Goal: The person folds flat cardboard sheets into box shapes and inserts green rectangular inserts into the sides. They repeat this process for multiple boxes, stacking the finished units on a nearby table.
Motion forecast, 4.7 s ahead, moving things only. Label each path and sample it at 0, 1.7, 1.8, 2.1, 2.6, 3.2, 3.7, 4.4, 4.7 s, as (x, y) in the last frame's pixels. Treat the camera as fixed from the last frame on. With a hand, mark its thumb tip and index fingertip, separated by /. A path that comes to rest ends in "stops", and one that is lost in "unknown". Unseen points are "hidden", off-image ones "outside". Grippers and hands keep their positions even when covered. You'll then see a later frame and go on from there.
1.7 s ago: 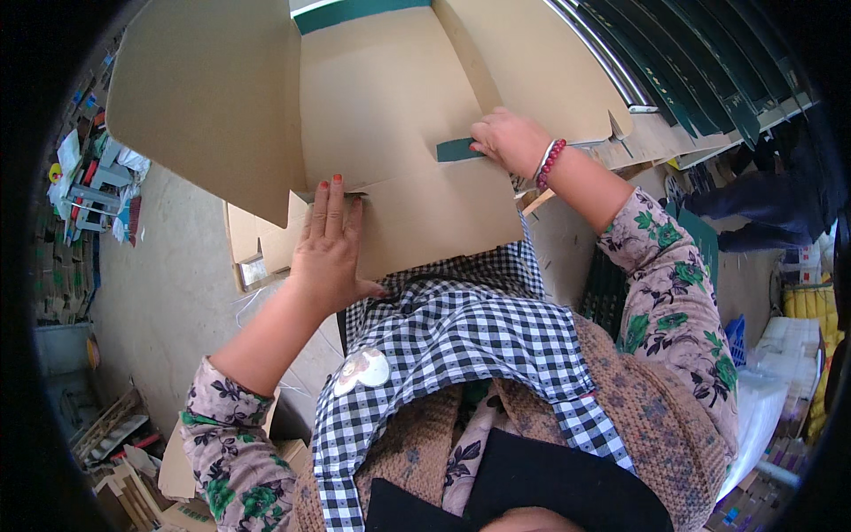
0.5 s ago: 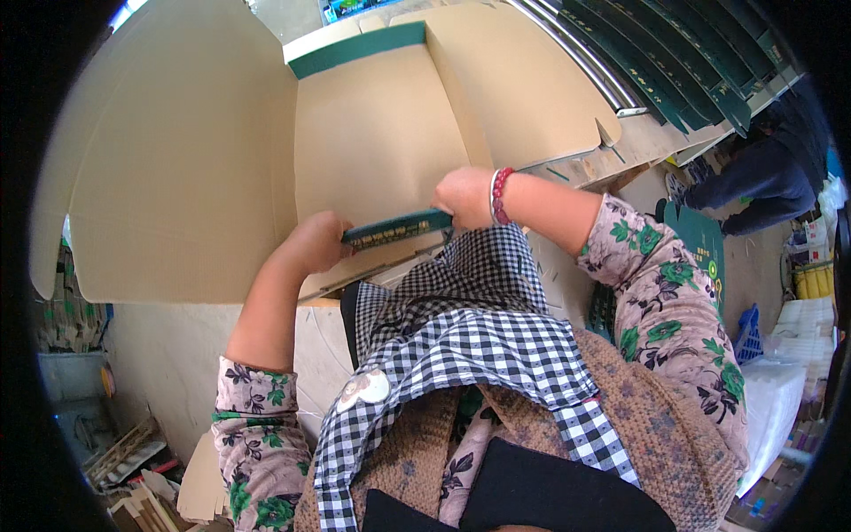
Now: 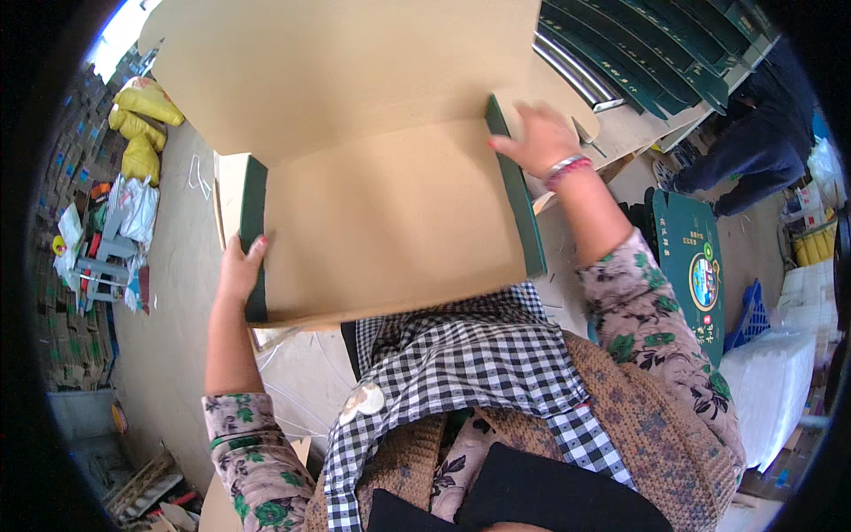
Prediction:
green and brown cardboard box: (386, 199) (724, 281) stops
green and brown cardboard box: (565, 100) (565, 100) (565, 100) (341, 140) (310, 162) (301, 131) (311, 131) (335, 139) (328, 180)
left hand: (254, 246)/(249, 232) (251, 203)/(230, 183) (215, 228)/(190, 220) (191, 295)/(187, 301) (166, 310)/(172, 315) (158, 229)/(171, 237) (147, 230)/(159, 230) (209, 246)/(215, 249) (245, 251)/(238, 245)
right hand: (492, 136)/(520, 120) (637, 406)/(631, 407) (620, 391)/(615, 394) (539, 115)/(571, 95) (591, 39)/(590, 31) outside/(456, 8) outside outside/(490, 5) (461, 122)/(450, 135)

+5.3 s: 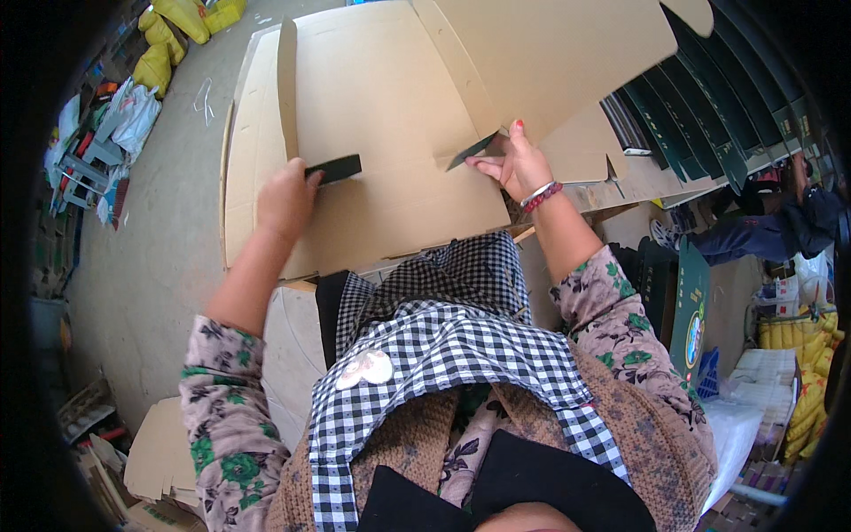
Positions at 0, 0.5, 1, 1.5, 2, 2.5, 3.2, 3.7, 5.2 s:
green and brown cardboard box: (392, 120) (389, 145) (389, 100) (383, 110) (357, 106) (323, 132) (417, 126) (454, 121) (470, 138)
left hand: (311, 184)/(308, 159) (320, 277)/(321, 221) (320, 159)/(306, 144) (329, 222)/(337, 214) (405, 231)/(418, 207) (280, 203)/(300, 172) (306, 167)/(310, 161) (345, 275)/(346, 196) (276, 171)/(279, 145)
right hand: (517, 121)/(491, 127) (517, 159)/(497, 162) (505, 159)/(501, 157) (465, 187)/(457, 180) (499, 144)/(492, 139) (425, 169)/(417, 171) (494, 171)/(506, 166) (489, 178)/(499, 176) (408, 270)/(392, 222)

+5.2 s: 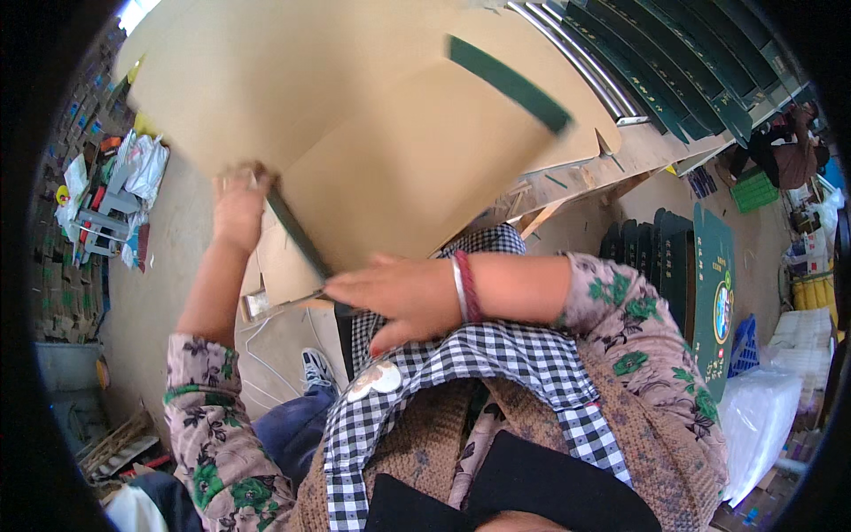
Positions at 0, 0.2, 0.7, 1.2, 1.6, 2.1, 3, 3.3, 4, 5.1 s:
green and brown cardboard box: (406, 160) (438, 158) (606, 197) (718, 277) (703, 304) (699, 241) stops
green and brown cardboard box: (565, 100) (565, 100) (565, 100) (565, 100) (565, 100) (364, 107) (339, 115) (336, 116) (365, 127) (351, 90)
left hand: (275, 208)/(273, 184) (277, 207)/(271, 196) (321, 2)/outside (657, 281)/(681, 259) (522, 201)/(546, 168) (238, 200)/(221, 200) (264, 181)/(256, 183) (274, 173)/(273, 147) (310, 182)/(312, 166) (299, 152)/(287, 159)
right hand: (392, 285)/(372, 244) (526, 155)/(551, 131) (665, 267)/(676, 235) (725, 362)/(717, 359) (715, 394)/(709, 392) (563, 107)/(589, 95) (521, 64)/(491, 58) (398, 102)/(405, 64) (467, 82)/(461, 98) (457, 96)/(455, 116)

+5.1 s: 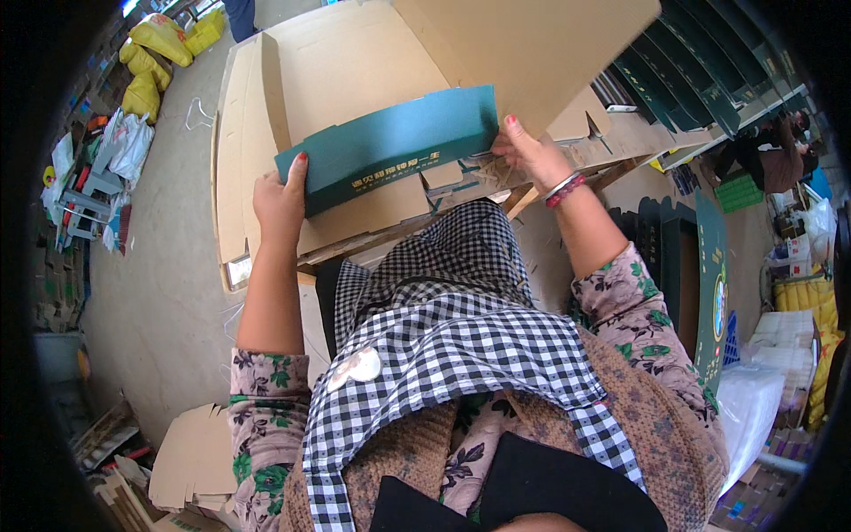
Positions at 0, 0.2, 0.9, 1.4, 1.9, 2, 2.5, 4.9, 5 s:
green and brown cardboard box: (372, 86) (357, 75) (345, 98) (291, 118) (365, 119) (373, 114) (392, 112) (716, 233) (722, 257)
left hand: (301, 162)/(285, 167) (307, 150)/(285, 132) (341, 218)/(338, 212) (375, 243)/(402, 216) (266, 173)/(284, 145) (289, 160)/(295, 139) (371, 256)/(362, 184) unknown
right hand: (513, 118)/(497, 133) (471, 167)/(481, 153) (465, 167)/(460, 160) (366, 185)/(353, 170) (523, 160)/(484, 147) (512, 160)/(495, 150) (475, 138)/(485, 132) (722, 361)/(724, 344) (732, 381)/(728, 364)

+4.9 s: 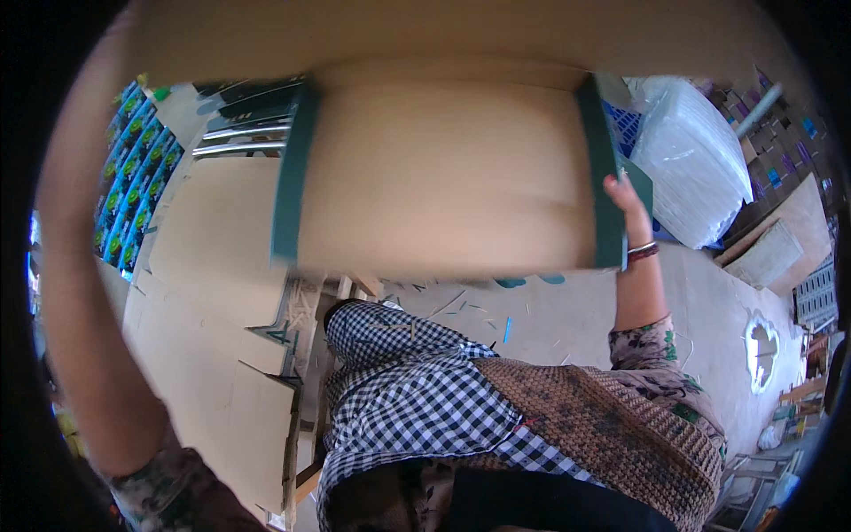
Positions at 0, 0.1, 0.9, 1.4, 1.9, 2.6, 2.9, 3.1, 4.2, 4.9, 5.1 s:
green and brown cardboard box: (452, 160) (498, 142) (572, 111) stops
green and brown cardboard box: (213, 293) (213, 293) (213, 293) (182, 359) (184, 412) (182, 411) (192, 420) (198, 413) (149, 405) (160, 423) (164, 402)
left hand: (142, 30)/outside (386, 94)/(395, 46) (202, 359)/(178, 350) (213, 519)/(223, 528) (217, 524)/(218, 520) (240, 486)/(219, 476) (236, 489)/(227, 484) (247, 494)/(222, 478) (217, 451)/(188, 443) (263, 467)/(258, 463) (264, 467)/(260, 463)
right hand: (607, 178)/(596, 162) (637, 170)/(619, 164) (641, 182)/(638, 162) (286, 170)/(308, 152) (274, 227)/(254, 202) (225, 283)/(239, 277) (231, 263)/(237, 276) (245, 273)/(260, 279) (210, 305)/(217, 285) (288, 404)/(241, 399) (274, 338)/(263, 338)

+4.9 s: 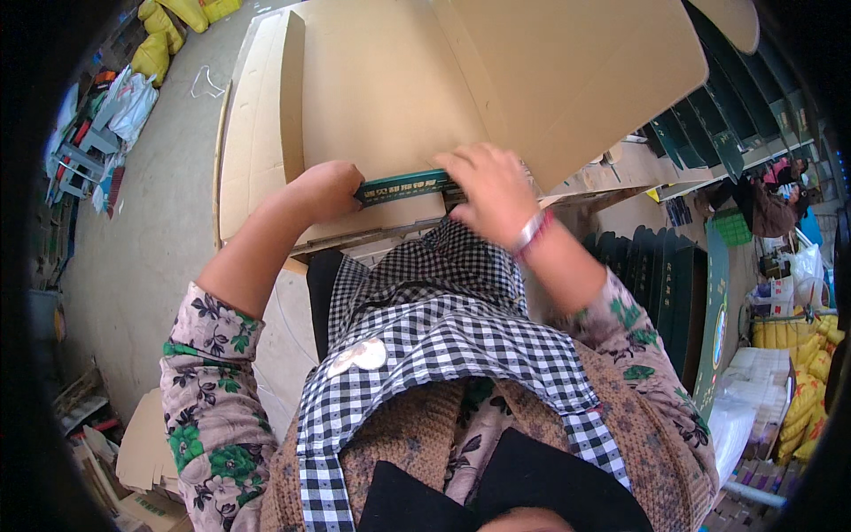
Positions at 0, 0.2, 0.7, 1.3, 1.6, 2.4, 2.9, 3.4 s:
green and brown cardboard box: (392, 93) (394, 90) (366, 101) (399, 118) (425, 113) (439, 89) (427, 96) (422, 82)
left hand: (349, 206)/(346, 199) (348, 207)/(347, 201) (501, 252)/(536, 239) (277, 155)/(285, 143) (340, 141)/(336, 137) (399, 155)/(390, 147) (352, 180)/(365, 159) (396, 160)/(387, 134)
right hand: (457, 216)/(444, 172) (481, 179)/(474, 168) (488, 71)/(496, 44) (523, 191)/(506, 180) (497, 159)/(512, 156) (531, 118)/(515, 127) (515, 152)/(509, 151) (489, 131)/(500, 109)

